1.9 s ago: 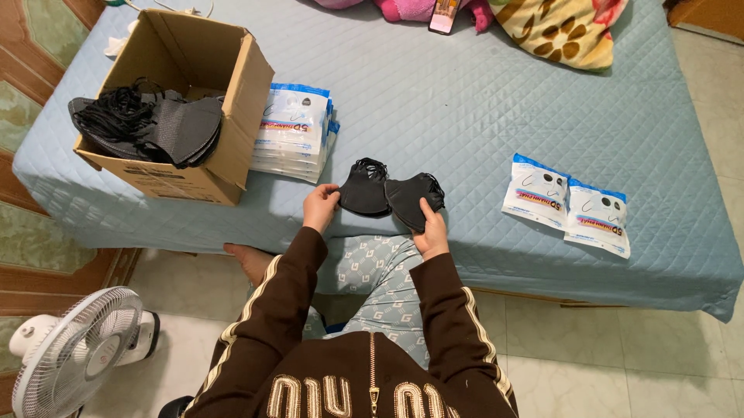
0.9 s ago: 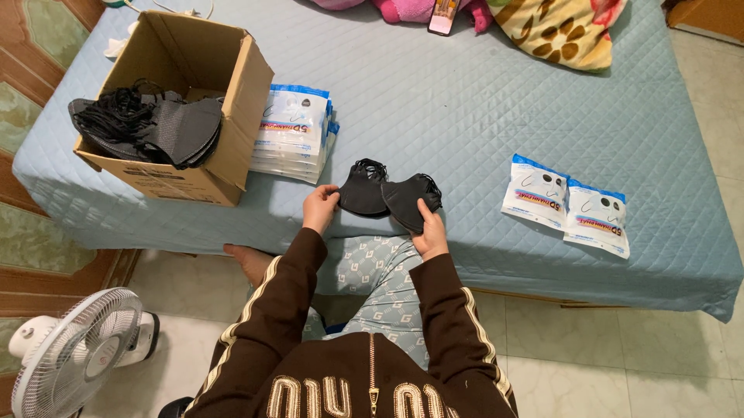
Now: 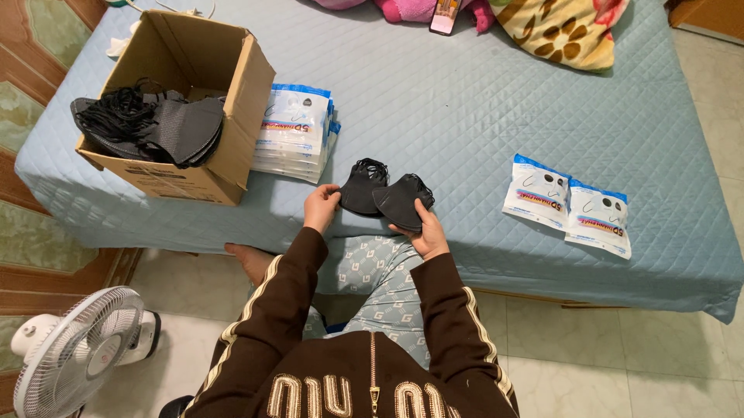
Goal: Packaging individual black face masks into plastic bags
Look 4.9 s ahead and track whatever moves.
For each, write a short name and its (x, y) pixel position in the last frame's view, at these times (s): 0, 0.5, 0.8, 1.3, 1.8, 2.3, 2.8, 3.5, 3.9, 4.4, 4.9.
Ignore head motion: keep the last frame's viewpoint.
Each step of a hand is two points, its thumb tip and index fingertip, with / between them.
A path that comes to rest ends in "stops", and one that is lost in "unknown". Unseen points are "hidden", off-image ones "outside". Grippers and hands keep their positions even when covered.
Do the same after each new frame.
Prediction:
bunch of black face masks: (402, 202) (402, 202) (402, 202) (404, 201) (404, 203) (408, 204) (421, 198) (417, 198) (410, 200) (402, 202) (399, 204)
black face mask: hidden hidden hidden hidden (400, 197) (387, 195) (365, 189) stops
left hand: (340, 195)/(339, 189) (340, 195)/(339, 189) (340, 195)/(338, 188) (370, 195)/(361, 178) (382, 205)/(373, 186) (363, 196)/(363, 194) (343, 194)/(340, 187) (342, 197)/(338, 188) (344, 201)/(339, 186) (348, 206)/(338, 185) (353, 217)/(343, 186)
right hand: (414, 198)/(405, 200) (415, 198)/(406, 198) (415, 199)/(405, 199) (413, 198)/(403, 199) (411, 200)/(402, 200) (415, 200)/(410, 198) (430, 197)/(427, 195) (426, 196)/(420, 197) (419, 198)/(413, 198) (411, 199)/(403, 199) (409, 201)/(401, 201)

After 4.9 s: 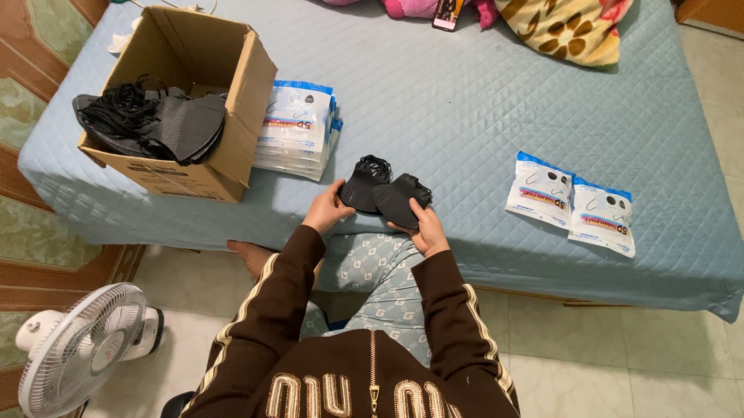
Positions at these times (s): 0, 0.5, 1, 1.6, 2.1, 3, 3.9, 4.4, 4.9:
left hand: (355, 213)/(345, 183) (354, 212)/(346, 182) (353, 212)/(345, 182) (353, 212)/(346, 183) (351, 204)/(344, 179) (379, 210)/(371, 189) (376, 204)/(376, 193) (372, 201)/(374, 188) (365, 195)/(364, 193)

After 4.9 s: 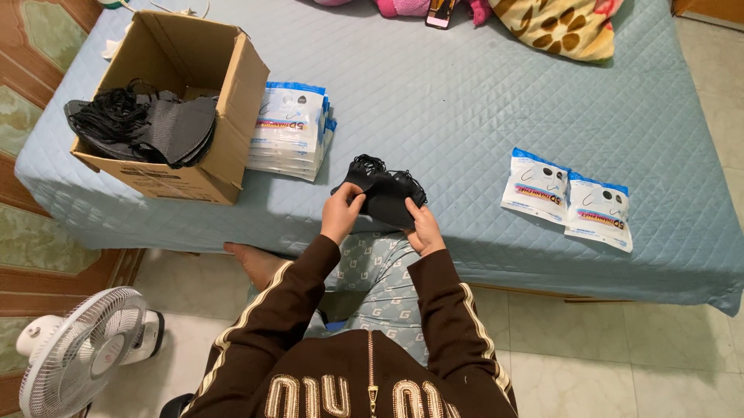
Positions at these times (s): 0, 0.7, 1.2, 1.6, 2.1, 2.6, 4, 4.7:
bunch of black face masks: (399, 201) (421, 192) (415, 194) (402, 198) (392, 203) (389, 204) (398, 199) (403, 201)
black face mask: (381, 190) (362, 187) (364, 188) (361, 181) stops
left hand: (362, 195)/(361, 193) (337, 191)/(335, 188) (341, 190)/(338, 183) (357, 202)/(343, 175) (363, 216)/(346, 175) (362, 215)/(350, 173) (374, 204)/(359, 174) (374, 200)/(372, 197)
right hand: (407, 200)/(403, 197) (431, 192)/(429, 189) (425, 193)/(423, 189) (414, 197)/(410, 194) (403, 201)/(399, 198) (401, 202)/(396, 199) (410, 199)/(406, 196) (409, 200)/(405, 199)

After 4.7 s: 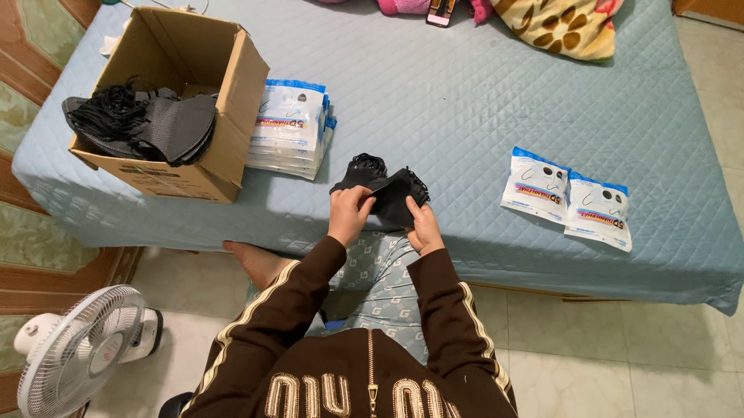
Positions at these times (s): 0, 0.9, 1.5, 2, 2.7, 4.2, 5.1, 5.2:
bunch of black face masks: (402, 200) (419, 191) (415, 191) (412, 191) (401, 196) (417, 191) stops
black face mask: (389, 186) (362, 184) (358, 184) (357, 184) (362, 188) (362, 188) hidden hidden
black face mask: hidden hidden hidden hidden (393, 191) (370, 175) (359, 183) (359, 183)
left hand: (374, 198)/(371, 195) (341, 191)/(339, 182) (340, 195)/(336, 186) (337, 192)/(334, 187) (375, 199)/(364, 176) (348, 182)/(346, 180) (339, 192)/(334, 184) (339, 192)/(335, 185)
right hand: (408, 199)/(405, 197) (430, 191)/(425, 189) (425, 191)/(421, 187) (423, 191)/(419, 186) (408, 196)/(404, 189) (425, 193)/(421, 191) stops

